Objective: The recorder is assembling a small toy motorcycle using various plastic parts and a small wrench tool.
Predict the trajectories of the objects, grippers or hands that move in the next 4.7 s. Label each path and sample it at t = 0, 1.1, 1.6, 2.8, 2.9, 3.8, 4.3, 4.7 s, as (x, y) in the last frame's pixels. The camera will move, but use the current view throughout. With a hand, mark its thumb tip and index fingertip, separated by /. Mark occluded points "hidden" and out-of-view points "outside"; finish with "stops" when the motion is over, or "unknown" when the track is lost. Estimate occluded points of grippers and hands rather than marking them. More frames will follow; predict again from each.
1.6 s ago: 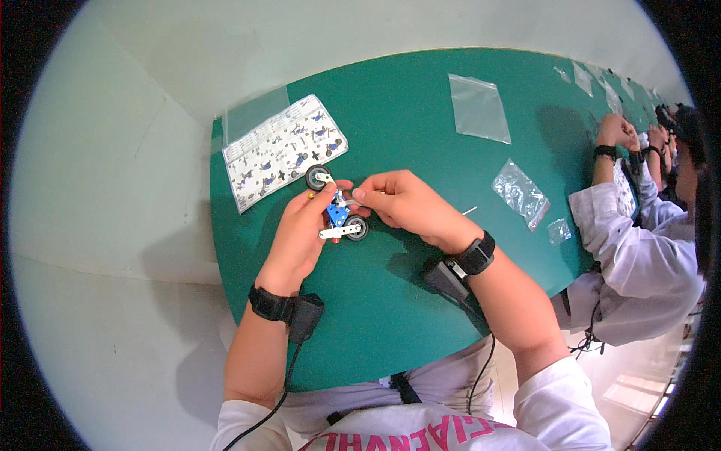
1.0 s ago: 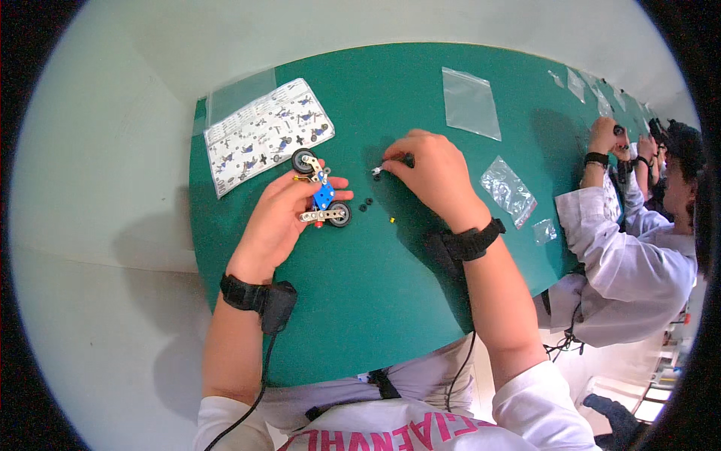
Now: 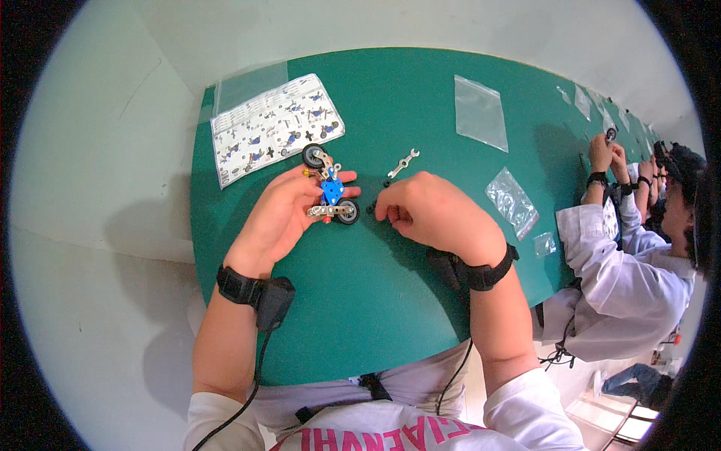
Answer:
blue toy motorcycle: (331, 189) (347, 195) (349, 196) (346, 195) (345, 192) (348, 194) (350, 197) (346, 190)
left hand: (321, 178)/(339, 161) (348, 210)/(359, 165) (351, 214)/(365, 168) (349, 201)/(360, 166) (347, 198)/(358, 163) (347, 200)/(361, 173) (348, 207)/(362, 174) (343, 197)/(356, 168)
right hand: (396, 217)/(387, 217) (363, 193)/(357, 170) (362, 192)/(353, 169) (364, 195)/(354, 181) (364, 192)/(356, 180) (360, 206)/(362, 190) (361, 202)/(365, 185) (363, 192)/(366, 180)

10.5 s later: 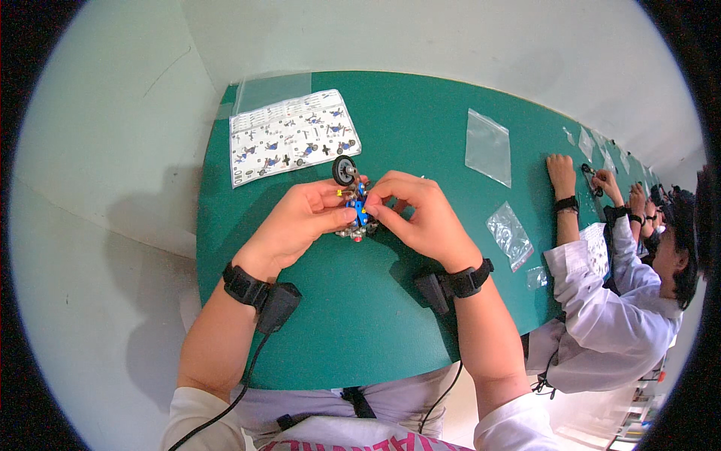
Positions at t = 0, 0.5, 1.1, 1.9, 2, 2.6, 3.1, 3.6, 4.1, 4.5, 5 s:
left hand: (354, 213)/(367, 185) (354, 213)/(364, 180) (351, 204)/(359, 174) (347, 202)/(357, 174) (347, 202)/(357, 174) (349, 200)/(358, 170) (351, 202)/(359, 170) (350, 202)/(358, 170) (352, 207)/(362, 177) (350, 205)/(360, 176) (350, 204)/(359, 171)
right hand: (375, 209)/(374, 205) (371, 212)/(372, 203) (368, 203)/(369, 192) stops

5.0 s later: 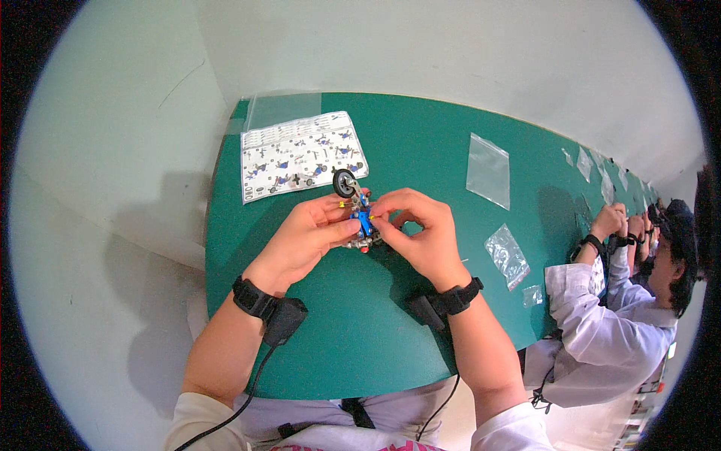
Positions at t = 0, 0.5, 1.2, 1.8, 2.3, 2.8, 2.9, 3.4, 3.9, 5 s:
right hand: (376, 225)/(378, 213) (377, 225)/(375, 212) (380, 226)/(378, 197) (378, 225)/(385, 191) (376, 224)/(378, 191) (373, 226)/(377, 195) (372, 226)/(376, 195) (375, 224)/(381, 205) (376, 226)/(379, 215) (387, 215)/(383, 200)

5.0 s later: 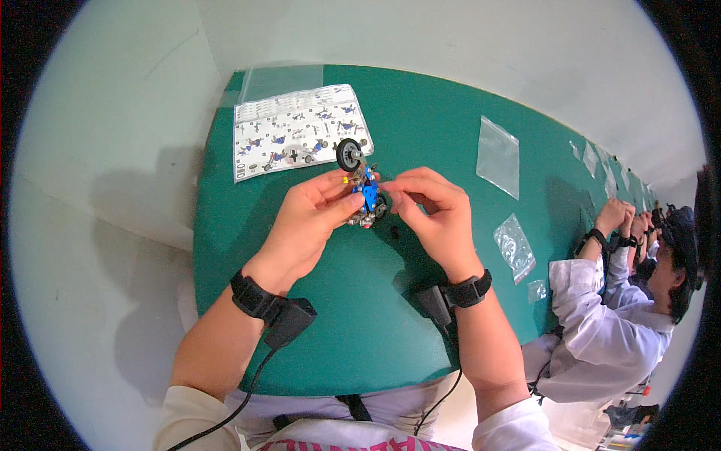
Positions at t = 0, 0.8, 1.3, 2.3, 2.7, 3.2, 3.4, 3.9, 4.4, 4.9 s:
blue toy motorcycle: (366, 191) (373, 196) (372, 194) (370, 193) (367, 207) (379, 202) stops
small yellow plastic piece: hidden hidden hidden hidden (403, 193) (390, 219) (393, 223) (394, 226) (391, 229) (393, 232)
left hand: (359, 197)/(367, 174) (369, 201)/(377, 178) (368, 202)/(374, 178) (365, 202)/(373, 178) (364, 210)/(366, 185) (377, 225)/(379, 208) (374, 228)/(381, 215) (377, 229)/(386, 219) (369, 228)/(383, 217) (377, 231)/(382, 222)
right hand: (393, 199)/(390, 183) (387, 201)/(387, 191) (385, 203)/(388, 194) (385, 207)/(388, 198) (401, 197)/(410, 179) (395, 217)/(403, 189) (399, 222)/(402, 195) (402, 222)/(407, 201) (399, 229)/(408, 204) (397, 237)/(410, 214)

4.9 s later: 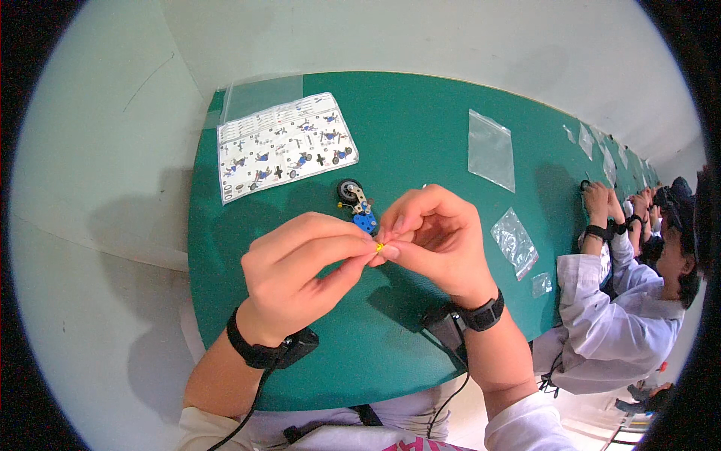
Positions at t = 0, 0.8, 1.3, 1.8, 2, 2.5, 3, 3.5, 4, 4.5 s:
small yellow plastic piece: (380, 247) (383, 257) (383, 262) (379, 257) (377, 256) (370, 252) (367, 241) (364, 231) (361, 223) (360, 218)
left hand: (364, 247)/(366, 239) (368, 257)/(369, 249) (368, 261)/(368, 255) (367, 256)/(373, 245) (365, 252)/(373, 245) (361, 254)/(372, 244) (359, 236)/(369, 230) (352, 228)/(360, 231) (353, 228)/(365, 219) (351, 224)/(360, 212)
right hand: (385, 251)/(397, 226) (392, 259)/(403, 242) (390, 260)/(400, 251) (388, 259)/(390, 247) (382, 257)/(386, 244) (375, 259)/(380, 239) (382, 252)/(381, 229) (376, 251)/(375, 228) (371, 234)/(375, 224) (368, 229)/(373, 217)

